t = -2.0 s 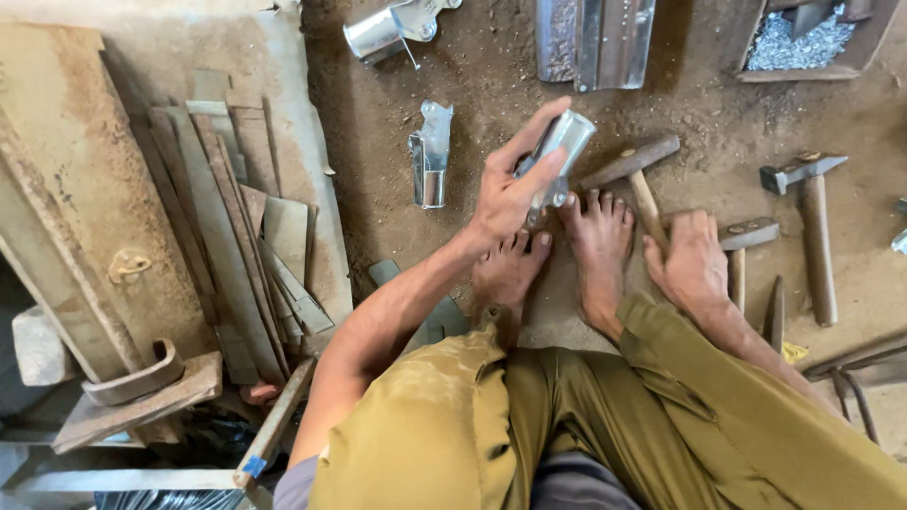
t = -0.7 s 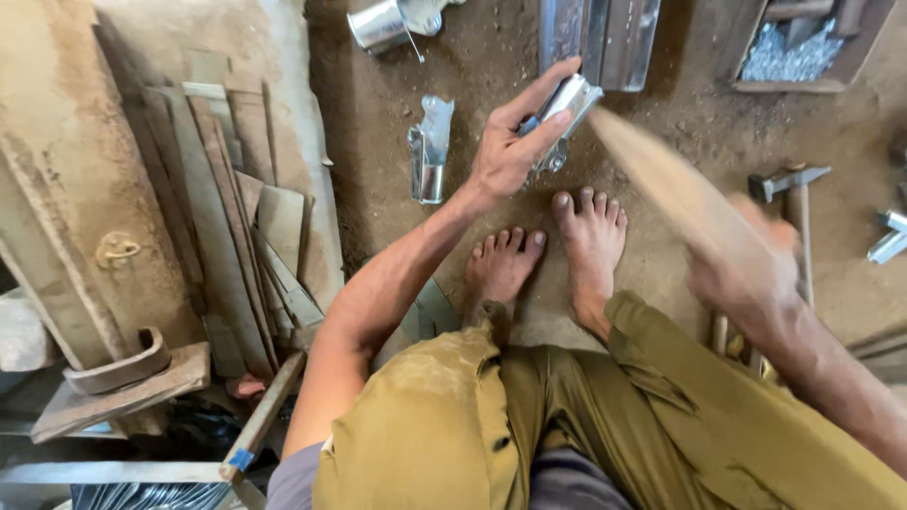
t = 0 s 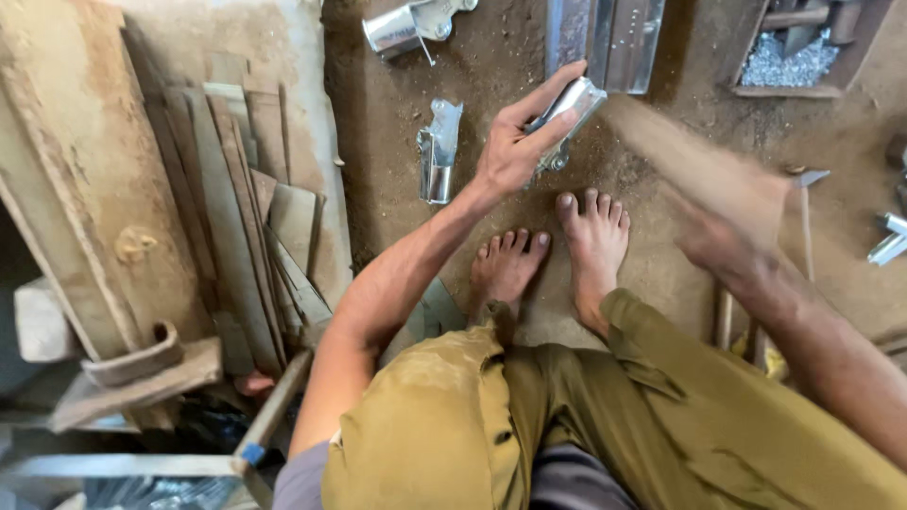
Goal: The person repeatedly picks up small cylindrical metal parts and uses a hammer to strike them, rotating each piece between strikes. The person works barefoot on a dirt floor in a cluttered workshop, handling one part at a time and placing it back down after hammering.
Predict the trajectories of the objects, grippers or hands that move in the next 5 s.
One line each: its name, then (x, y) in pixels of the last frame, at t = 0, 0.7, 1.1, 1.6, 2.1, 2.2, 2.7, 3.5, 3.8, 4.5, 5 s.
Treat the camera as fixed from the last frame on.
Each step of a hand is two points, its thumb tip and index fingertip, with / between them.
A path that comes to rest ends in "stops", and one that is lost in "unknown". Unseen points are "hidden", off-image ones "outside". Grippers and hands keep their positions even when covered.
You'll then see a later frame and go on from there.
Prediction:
wooden-handled hammer: (694, 177) (663, 219) (663, 219) (663, 219) (663, 219) (663, 219) (663, 219) (651, 205) (706, 158) (702, 142) (698, 152)
shiny flanged metal tube: (565, 119) (531, 145) (547, 159) (547, 165) (544, 169) (544, 170) (544, 167) (543, 104) stops
left hand: (575, 113)/(581, 61) (548, 195)/(526, 120) (556, 163)/(562, 112) (557, 179)/(559, 125) (549, 164)/(564, 128) (552, 163)/(564, 130) (560, 168)/(565, 122) (552, 116)/(551, 87) (555, 123)/(556, 100) (548, 120)/(554, 95) (546, 122)/(552, 93)
right hand: (673, 215)/(697, 210) (748, 75)/(756, 69) (744, 97)/(731, 87) (607, 89)/(600, 78) (583, 163)/(568, 138) (567, 172)/(552, 143) (554, 133)/(556, 117) (670, 282)/(688, 254) (704, 242)/(715, 240) (690, 211)/(715, 207) (705, 226)/(737, 221)

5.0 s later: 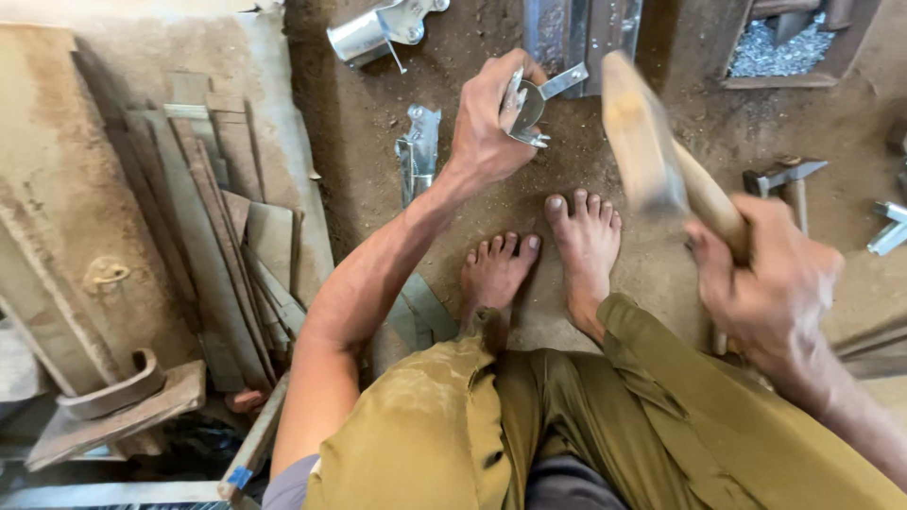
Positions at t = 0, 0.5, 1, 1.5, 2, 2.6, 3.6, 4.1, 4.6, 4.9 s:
wooden-handled hammer: (673, 167) (725, 198) (730, 219) (673, 211) (702, 88) (689, 70) (681, 136) (644, 144) (596, 213) (593, 220)
shiny flanged metal tube: (523, 109) (525, 107) (523, 101) (504, 35) (566, 50) (567, 54) (545, 141) (539, 139) hidden hidden
left hand: (528, 121)/(532, 91) (528, 116)/(532, 86) (528, 114)/(533, 82) (515, 99)/(517, 59) (572, 91)/(586, 10) (572, 86)/(585, 16) (544, 85)/(581, 99) (536, 76)/(580, 94) (428, 7)/(419, 11) (444, 182)/(379, 133)
right hand: (696, 225)/(730, 218) (682, 210)/(701, 208) (670, 229)/(690, 220) (672, 248)/(695, 254) (720, 199)/(745, 149) (717, 182)/(734, 121) (690, 215)/(712, 166) (672, 211)/(686, 171) (638, 235)/(643, 218) (755, 70)/(761, 46)

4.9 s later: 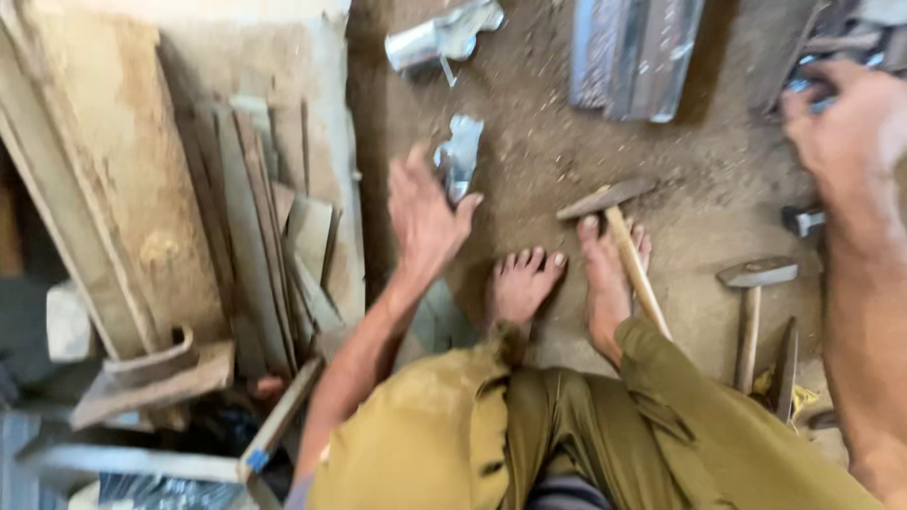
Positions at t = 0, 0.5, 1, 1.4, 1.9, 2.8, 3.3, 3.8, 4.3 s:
wooden-handled hammer: (624, 238) (624, 238) (624, 238) (624, 238) (624, 238) (624, 238) (623, 237) (718, 220) (723, 268)
shiny flanged metal tube: (459, 157) (464, 148) (548, 225) (548, 217) (581, 241) (587, 227) (572, 191) (587, 158) (585, 152)
left hand: (477, 193)/(420, 141) (438, 129)/(458, 87) (563, 210)/(563, 170) (564, 210)/(553, 146) (563, 218)/(605, 183) (571, 221)/(596, 178) (577, 196)/(581, 139) (592, 157)/(597, 95) (592, 154)/(598, 91)
right hand: (801, 107)/(809, 83) (849, 89)/(844, 80) (612, 132)/(620, 126) (609, 139)/(632, 122) (598, 241)/(602, 227) (593, 221)/(603, 205) (632, 296)/(653, 275) (736, 305)/(756, 301) (737, 284)/(754, 273)

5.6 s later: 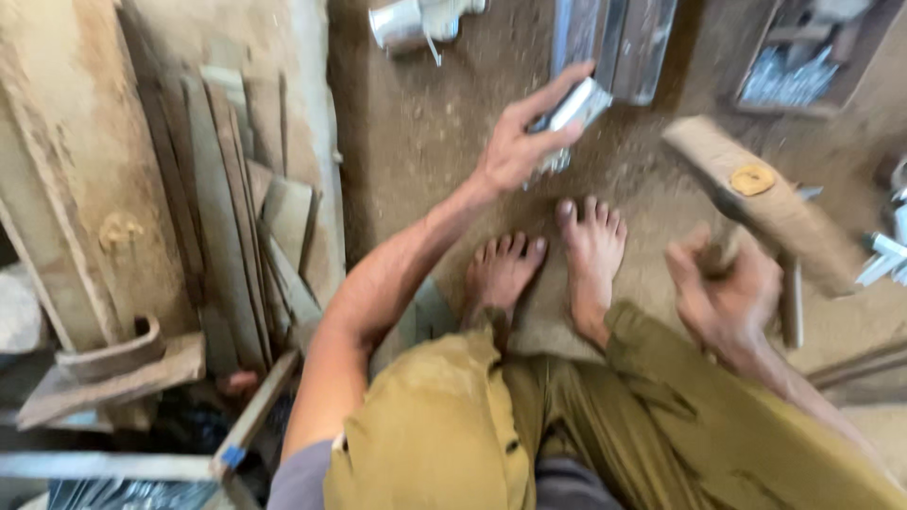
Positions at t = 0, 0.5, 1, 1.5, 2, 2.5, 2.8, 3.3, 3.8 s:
wooden-handled hammer: (748, 210) (649, 208) (643, 236) (643, 236) (643, 236) (643, 236) (643, 236) (622, 218) (665, 220)
shiny flanged metal tube: (570, 125) (573, 120) (530, 158) (530, 152) (552, 168) (547, 174) (550, 171) (540, 158) (544, 118)
left hand: (582, 128)/(592, 61) (587, 131)/(596, 63) (520, 194)/(508, 135) (538, 206)/(522, 126) (562, 182)/(567, 133) (568, 178)/(568, 132) (573, 195)/(575, 122) (557, 166)/(571, 125) (556, 122)/(559, 101)
right hand: (695, 246)/(714, 240) (670, 254)/(688, 253) (748, 101)/(763, 90) (797, 89)/(793, 80) (614, 100)/(615, 79) (555, 176)/(553, 146) (564, 144)/(568, 126) (622, 206)/(642, 177) (679, 281)/(698, 261)

